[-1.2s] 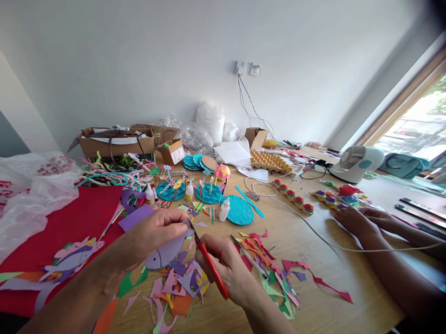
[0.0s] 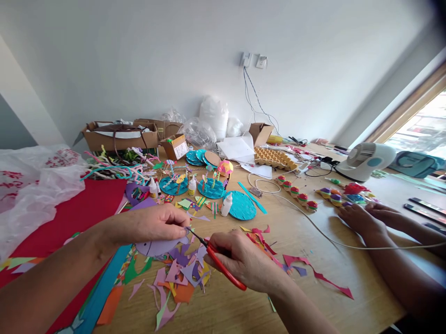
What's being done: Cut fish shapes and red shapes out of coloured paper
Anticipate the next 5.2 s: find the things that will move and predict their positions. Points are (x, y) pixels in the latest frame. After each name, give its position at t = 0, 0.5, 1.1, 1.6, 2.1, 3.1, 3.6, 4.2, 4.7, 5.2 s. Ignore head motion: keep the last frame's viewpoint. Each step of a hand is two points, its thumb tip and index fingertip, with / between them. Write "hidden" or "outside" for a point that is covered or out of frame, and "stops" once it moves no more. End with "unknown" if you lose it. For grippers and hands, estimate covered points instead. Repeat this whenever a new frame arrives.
red-handled scissors: (214, 256) (216, 248) (203, 236) (205, 239) (207, 240) (203, 244) (197, 235) stops
light purple paper fish: (157, 246) (165, 230) (165, 193) stops
left hand: (186, 237)/(171, 236) (189, 227)/(182, 231) (187, 199)/(182, 204) (188, 203)/(188, 207) (190, 204)/(191, 209) (183, 211)/(184, 214) (178, 205)/(180, 213) (175, 203)/(176, 213) (175, 202)/(175, 213) (175, 199)/(172, 211)
right hand: (204, 253)/(222, 266) (205, 247)/(224, 258) (187, 227)/(199, 245) (187, 234)/(199, 248) (190, 236)/(202, 249) (191, 240)/(206, 253) (185, 233)/(198, 244) stops

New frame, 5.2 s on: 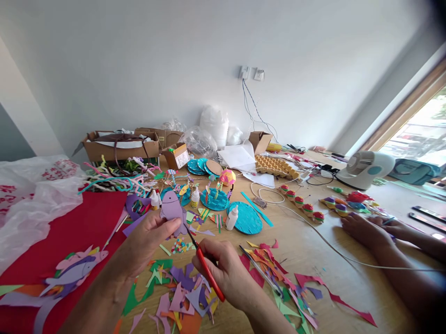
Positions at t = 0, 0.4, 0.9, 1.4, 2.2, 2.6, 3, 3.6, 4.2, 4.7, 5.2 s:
red-handled scissors: (203, 261) (203, 256) (201, 253) (193, 248) (195, 248) stops
light purple paper fish: (172, 211) (174, 210) (171, 210) (162, 207) (166, 209) (166, 210) stops
left hand: (182, 218)/(179, 231) (186, 219)/(181, 231) (185, 220)/(182, 227) (178, 214)/(174, 226) (180, 221)/(171, 234) (180, 220)/(171, 234) (179, 218)/(176, 230) (178, 218)/(175, 228) (178, 218)/(172, 231) stops
right hand: (190, 256)/(206, 269) (184, 250)/(198, 266) (185, 245)/(193, 261) (174, 242)/(189, 255) (178, 246)/(190, 256) (178, 246)/(194, 257) (178, 245)/(195, 258) (177, 245)/(194, 259) (179, 246)/(195, 260) stops

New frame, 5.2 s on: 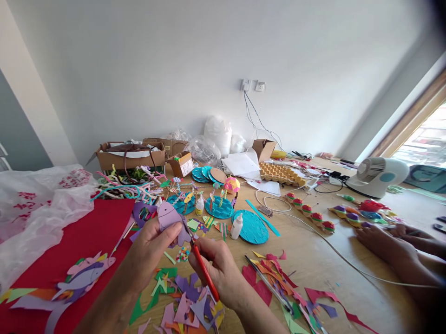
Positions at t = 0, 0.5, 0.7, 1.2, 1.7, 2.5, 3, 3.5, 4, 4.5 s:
light purple paper fish: (171, 219) (171, 219) (172, 223) (173, 225) (174, 225) (187, 230) (187, 232) (185, 233) (183, 233) (189, 225)
left hand: (182, 223)/(175, 238) (181, 220)/(176, 233) (176, 216)/(175, 221) (178, 216)/(175, 225) (179, 216)/(176, 224) (184, 222)/(182, 230) (187, 224)/(184, 233) (184, 222)/(182, 232) (185, 221)/(181, 234) (195, 221)/(190, 226)
right hand: (184, 255)/(200, 268) (186, 255)/(201, 267) (182, 257)/(200, 267) (183, 255)/(200, 266) (183, 254)/(201, 265) (187, 245)/(194, 262) (187, 247)/(192, 266) (191, 246)/(192, 266) (189, 248)/(193, 266) (192, 242)/(200, 260)

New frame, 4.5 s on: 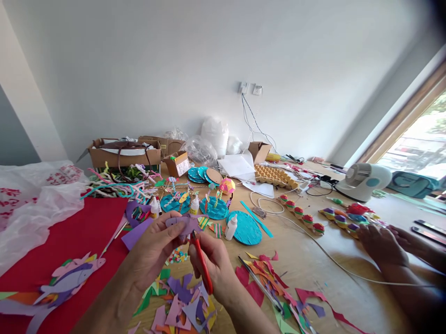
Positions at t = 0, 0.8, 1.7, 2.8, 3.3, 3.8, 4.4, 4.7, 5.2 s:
red-handled scissors: (200, 254) (192, 259) (191, 258) (196, 255) (198, 257) (199, 258) stops
light purple paper fish: (184, 225) (170, 221) (169, 223) (173, 225) (183, 231) (184, 232) stops
left hand: (190, 221)/(185, 226) (175, 218)/(173, 224) (178, 217)/(174, 225) (179, 218)/(172, 218) (182, 223)/(179, 227) (182, 220)/(181, 229) (184, 223)/(181, 231) (184, 222)/(181, 232) (186, 225)/(184, 234)
right hand: (186, 243)/(195, 261) (180, 252)/(190, 266) (180, 254)/(192, 267) (182, 247)/(192, 263) (179, 246)/(188, 262) (178, 246)/(186, 262) (182, 244)/(173, 263) stops

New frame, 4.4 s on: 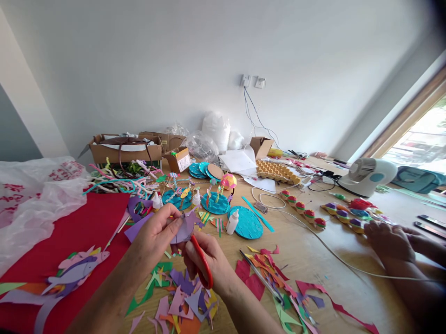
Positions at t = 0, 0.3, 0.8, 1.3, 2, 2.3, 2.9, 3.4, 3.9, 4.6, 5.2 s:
red-handled scissors: (200, 252) (200, 253) (201, 254) (201, 255) (200, 256) (200, 256) (201, 257) (200, 259) (208, 242) (208, 233) (231, 244)
light purple paper fish: (184, 228) (184, 228) (185, 228) (185, 229) (180, 232) (179, 233) (174, 233) (169, 233) (165, 231) (176, 245) (198, 247)
left hand: (186, 217)/(182, 226) (186, 217)/(182, 226) (188, 219)/(185, 228) (188, 219)/(183, 228) (181, 220)/(176, 230) (180, 221)/(175, 229) (177, 220)/(171, 228) (173, 218)/(167, 228) (171, 219)/(169, 223) (180, 233)/(178, 229) (201, 244)/(204, 235)
right hand: (184, 238)/(175, 256) (184, 239)/(175, 257) (186, 239)/(175, 257) (183, 239)/(180, 259) (178, 246)/(191, 262) (179, 247)/(196, 263) (180, 249)/(200, 262) (181, 251)/(198, 265) (196, 235)/(202, 255) (188, 242)/(198, 238) (214, 253)/(218, 245)

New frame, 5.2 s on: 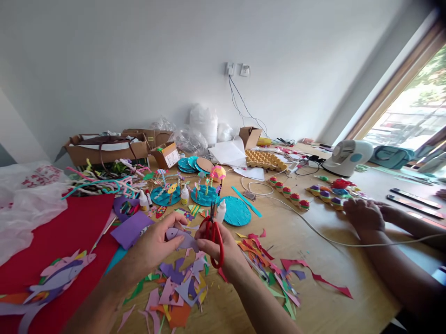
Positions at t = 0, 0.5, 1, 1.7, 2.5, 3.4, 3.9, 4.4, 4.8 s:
red-handled scissors: (213, 232) (206, 241) (206, 243) (207, 243) (195, 267) (195, 266) (196, 265) (199, 259) (208, 249)
light purple paper fish: (181, 238) (177, 245) (175, 251) (174, 250) (171, 241) (172, 241) (172, 240) (171, 240) (177, 245)
left hand: (185, 235)/(187, 226) (187, 245)/(182, 252) (188, 249)/(182, 256) (187, 248)/(181, 255) (181, 234)/(177, 238) (181, 234)/(179, 240) (180, 234)/(179, 239) (180, 234)/(178, 239) (188, 238)/(181, 251)
right hand: (194, 243)/(201, 234) (186, 252)/(195, 242) (186, 255)/(195, 245) (189, 253)/(197, 245) (176, 260)/(187, 275) (178, 260)/(192, 276) (179, 260)/(192, 277) (188, 252)/(191, 270) (186, 263)/(195, 252)

